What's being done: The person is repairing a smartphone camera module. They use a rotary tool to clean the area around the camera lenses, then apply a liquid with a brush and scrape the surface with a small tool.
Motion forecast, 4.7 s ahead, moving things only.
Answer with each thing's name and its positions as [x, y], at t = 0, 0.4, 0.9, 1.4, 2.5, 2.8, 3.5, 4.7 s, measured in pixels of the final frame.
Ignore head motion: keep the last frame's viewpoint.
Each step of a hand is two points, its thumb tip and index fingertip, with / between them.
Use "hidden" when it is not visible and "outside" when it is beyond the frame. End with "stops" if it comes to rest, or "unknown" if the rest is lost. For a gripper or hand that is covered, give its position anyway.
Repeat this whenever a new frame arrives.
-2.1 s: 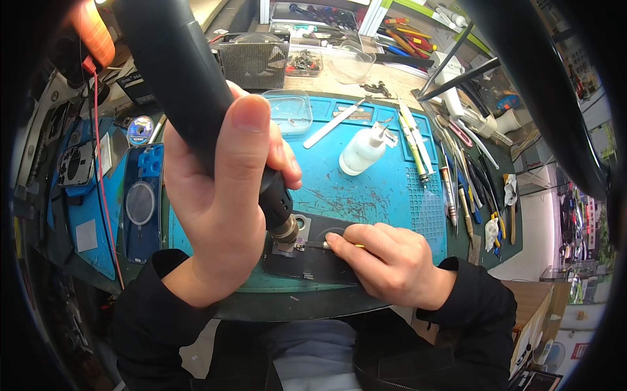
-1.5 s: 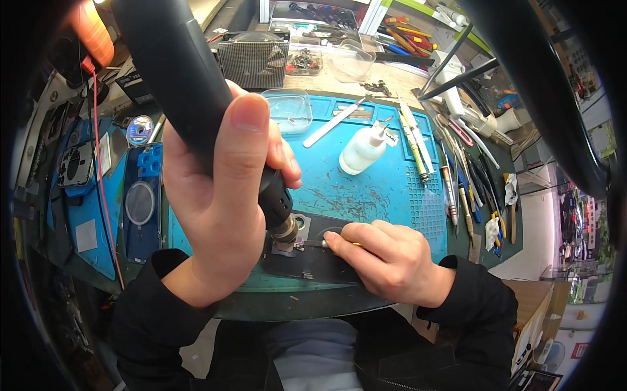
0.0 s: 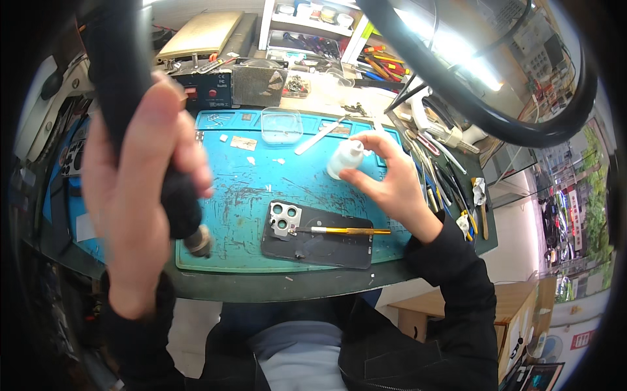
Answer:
black hot air gun: [142, 132] [69, 245] [71, 241] [71, 247] [74, 233] [165, 134] [217, 113] [217, 113]
clear plastic squeeze bottle: [346, 159] [329, 212] [327, 210] [356, 183] [353, 156] stops
left hand: [154, 87]/[177, 89] [61, 223]/[90, 195] [64, 233]/[90, 206] [57, 233]/[80, 208] [43, 214]/[78, 183] [160, 96]/[198, 97] [244, 118]/[259, 115] [234, 112]/[253, 113]
right hand: [342, 176]/[351, 143] [346, 217]/[318, 200] [346, 216]/[313, 203] [359, 202]/[352, 166] [388, 186]/[389, 161] [342, 242]/[327, 223] [344, 243]/[318, 226] [343, 242]/[315, 229]

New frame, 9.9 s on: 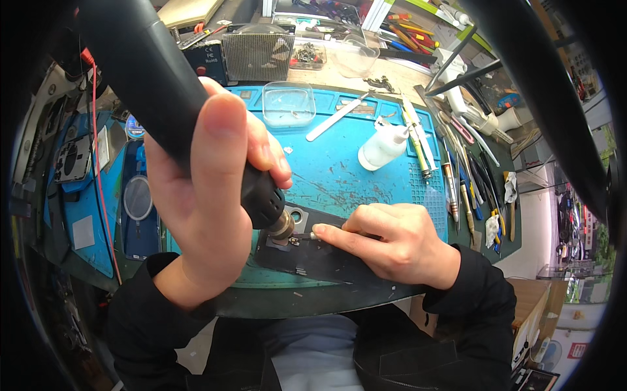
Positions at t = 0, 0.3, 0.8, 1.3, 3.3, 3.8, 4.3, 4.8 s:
black hot air gun: [176, 108] [139, 116] [45, 269] [46, 279] hidden hidden hidden hidden
clear plastic squeeze bottle: [382, 148] [382, 148] [381, 174] [333, 219] [483, 194] [497, 194] [461, 117] [399, 66]
left hand: [199, 107]/[236, 97] [143, 78]/[201, 74] unknown
right hand: [354, 243]/[322, 230] [350, 237]/[351, 210] [371, 190]/[365, 155] [352, 214]/[313, 199] [448, 196]/[464, 155] [465, 197]/[484, 162] [442, 122]/[451, 106] [396, 85]/[414, 60]

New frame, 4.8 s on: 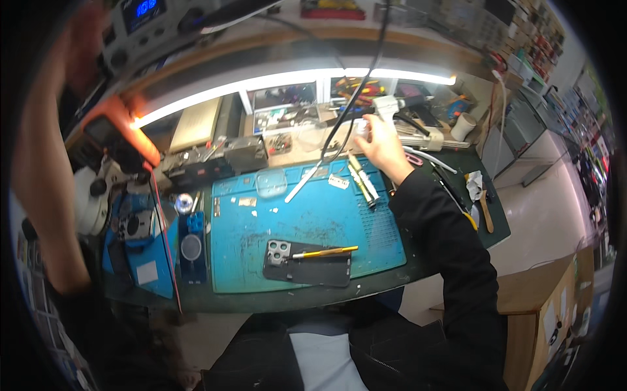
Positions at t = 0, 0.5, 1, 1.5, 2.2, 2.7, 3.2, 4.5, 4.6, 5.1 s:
clear plastic squeeze bottle: [362, 128] [372, 137] stops
gold-handled scraper knife: [325, 252] [334, 248] [346, 247] [349, 254] [348, 249] [348, 250] [351, 254] [346, 258] stops
black phone back cover: [307, 264] [318, 260] [329, 262] [323, 266] [316, 264] [317, 264] [313, 261] stops
right hand: [367, 142]/[375, 117] [344, 255]/[332, 236] [354, 254]/[341, 242] [361, 261]/[341, 250] [364, 254]/[341, 245] [363, 257]/[340, 246] [364, 261]/[338, 250] stops

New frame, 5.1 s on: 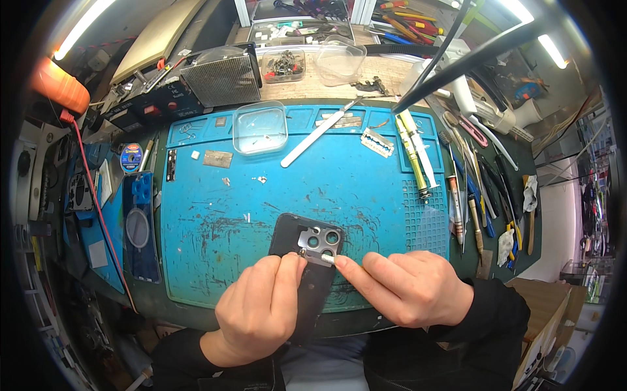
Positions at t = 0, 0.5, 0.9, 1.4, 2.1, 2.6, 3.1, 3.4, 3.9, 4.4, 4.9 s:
gold-handled scraper knife: [353, 266] [351, 266] [351, 267] [352, 267] [358, 271] [349, 274] [348, 275] [343, 272] [328, 267] [317, 261] [316, 265]
black phone back cover: [301, 275] [300, 274] [300, 275] [300, 275] [299, 276] [297, 278] [293, 279] [291, 277] [284, 278] [278, 277] [276, 279]
left hand: [300, 262]/[288, 254] [299, 261]/[287, 254] [289, 264]/[287, 257] [286, 264]/[286, 258] [290, 262]/[285, 255] [283, 263]/[281, 256] [277, 264]/[277, 257] [275, 262]/[275, 255] [266, 257]/[266, 253] [261, 255]/[263, 251] [260, 254]/[261, 250]
right hand: [374, 282]/[347, 257] [373, 281]/[348, 256] [371, 282]/[347, 256] [370, 282]/[347, 257] [363, 282]/[350, 263] [366, 290]/[340, 267] [353, 285]/[355, 275] [359, 289]/[358, 277] [352, 294]/[359, 279] [345, 293]/[349, 280] [343, 291]/[343, 276]

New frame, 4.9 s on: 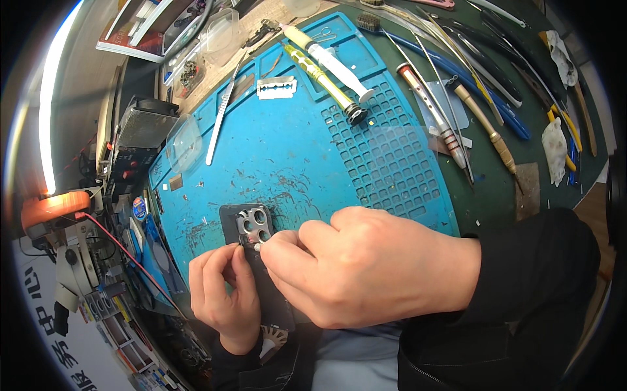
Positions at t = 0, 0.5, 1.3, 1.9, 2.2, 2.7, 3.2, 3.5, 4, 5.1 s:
gold-handled scraper knife: [265, 248] [263, 242] [302, 240] [272, 234] [267, 236] [288, 238] [309, 240] [312, 240] [332, 229] [317, 258]
black phone back cover: [258, 266] [259, 264] [267, 263] [263, 262] [259, 264] [257, 265] [266, 264] [272, 260] [282, 244] [259, 257]
left hand: [236, 247]/[231, 244] [239, 246]/[233, 243] [254, 245]/[243, 241] [241, 246]/[236, 237] [237, 246]/[234, 236] [235, 246]/[232, 237] [257, 273]/[246, 264] [270, 278]/[247, 262] [321, 319]/[296, 283] [257, 240]/[231, 226]
right hand: [309, 270]/[306, 252] [311, 264]/[301, 246] [321, 256]/[311, 239] [316, 244]/[299, 229] [311, 248]/[304, 234] unknown

